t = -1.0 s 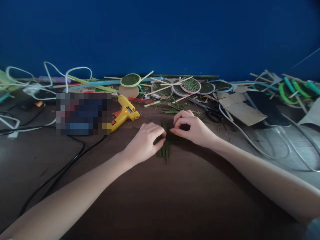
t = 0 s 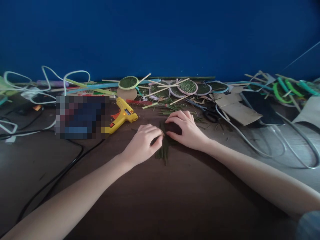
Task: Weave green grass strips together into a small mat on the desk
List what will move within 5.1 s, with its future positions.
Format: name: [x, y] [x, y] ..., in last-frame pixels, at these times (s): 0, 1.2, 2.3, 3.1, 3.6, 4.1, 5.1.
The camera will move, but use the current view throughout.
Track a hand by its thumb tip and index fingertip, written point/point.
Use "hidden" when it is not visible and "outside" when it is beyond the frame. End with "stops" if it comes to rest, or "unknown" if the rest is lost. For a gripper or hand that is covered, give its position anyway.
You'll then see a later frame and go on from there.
left hand: [161, 137]/[163, 139] [161, 136]/[163, 139] [161, 139]/[167, 138] [165, 145]/[163, 130] [166, 145]/[158, 135] [166, 144]/[159, 135] [160, 139]/[159, 136]
right hand: [168, 132]/[166, 125] [172, 134]/[170, 133] [172, 138]/[169, 138] [171, 132]/[169, 128] [168, 139]/[168, 135] [168, 139]/[167, 136] [187, 114]/[187, 114]

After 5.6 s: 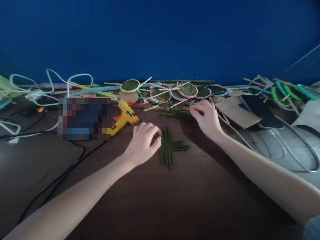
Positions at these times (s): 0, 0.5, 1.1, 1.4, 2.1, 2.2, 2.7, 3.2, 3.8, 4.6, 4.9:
thin green grass strip: [183, 111] [164, 131] [165, 125] [166, 126] [167, 126] [167, 126] [165, 133] [165, 135] [166, 137] [168, 137] hidden
left hand: [159, 137]/[159, 139] [161, 134]/[160, 137] [154, 131]/[151, 127] [163, 143]/[157, 132] [164, 143]/[159, 134] [163, 142]/[159, 134] [163, 142]/[160, 134] [163, 142]/[160, 134] [163, 144]/[161, 136] [162, 143]/[162, 142] [165, 143]/[163, 143]
right hand: [192, 109]/[188, 111] [172, 132]/[165, 133] [178, 126]/[177, 129] [179, 125]/[179, 130] [179, 125]/[180, 131] [180, 125]/[181, 131] [175, 133]/[177, 137] [176, 137]/[178, 140] [175, 139]/[179, 142] [174, 137]/[178, 140] [170, 139]/[170, 143]

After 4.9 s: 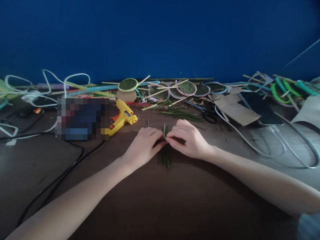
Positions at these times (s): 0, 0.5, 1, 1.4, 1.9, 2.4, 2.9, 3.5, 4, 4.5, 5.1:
left hand: [164, 142]/[161, 143] [160, 140]/[160, 144] [159, 140]/[160, 144] [160, 139]/[161, 143] [161, 138]/[162, 142] [161, 145]/[164, 141] [156, 139]/[161, 134] [162, 142]/[163, 141] [164, 144]/[164, 141] [165, 144]/[167, 143] [163, 142]/[166, 141]
right hand: [168, 138]/[169, 142] [168, 137]/[166, 132] [168, 136]/[166, 130] [169, 134]/[169, 135] [169, 141]/[168, 143] [170, 141]/[169, 144] [169, 136]/[168, 134] [175, 131]/[179, 135] [173, 138]/[180, 139] [165, 133]/[168, 140] [172, 134]/[170, 128]

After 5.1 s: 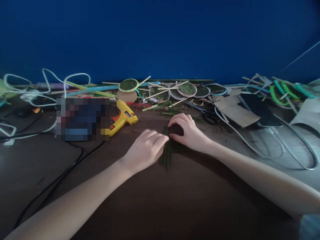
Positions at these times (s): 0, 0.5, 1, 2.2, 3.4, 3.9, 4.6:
left hand: [163, 143]/[167, 142] [162, 145]/[165, 140] [161, 145]/[167, 135] [163, 145]/[166, 139] [164, 145]/[166, 143] [164, 147]/[165, 141] [163, 146]/[166, 139]
right hand: [172, 134]/[170, 129] [172, 134]/[172, 133] [172, 141]/[171, 143] [172, 139]/[175, 140] [177, 134]/[174, 134] [171, 141]/[171, 134] [173, 139]/[171, 135]

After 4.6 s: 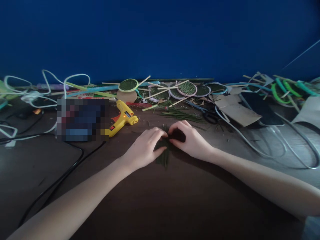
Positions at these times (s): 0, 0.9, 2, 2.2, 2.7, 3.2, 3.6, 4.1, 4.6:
woven green grass mat: [165, 145] [165, 144] [165, 137] [165, 137] [165, 137] [165, 137] [165, 137] [166, 137] [168, 138]
left hand: [164, 146]/[166, 139] [163, 147]/[169, 129] [160, 138]/[159, 133] [160, 139]/[159, 133] [161, 139]/[159, 134] [160, 139]/[159, 134] [160, 139]/[159, 135] [162, 140]/[160, 134] [164, 144]/[162, 136]
right hand: [173, 139]/[171, 135] [174, 139]/[172, 142] [171, 137]/[170, 131] [171, 137]/[169, 131] [171, 137]/[169, 132] [171, 137]/[170, 134] [171, 137]/[168, 134] [172, 135]/[168, 133] [184, 115]/[182, 114]

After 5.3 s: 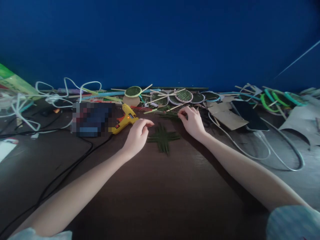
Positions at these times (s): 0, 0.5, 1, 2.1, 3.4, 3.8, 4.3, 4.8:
thin green grass strip: [171, 115] [165, 125] [163, 127] [161, 126] [165, 126] stops
left hand: [145, 128]/[153, 126] [161, 123]/[162, 132] [160, 128]/[160, 133] [155, 124]/[155, 131] [160, 138]/[156, 129] stops
right hand: [180, 115]/[179, 116] [172, 124]/[170, 128] [169, 126]/[168, 128] [169, 126]/[166, 131] [173, 122]/[174, 127] stops

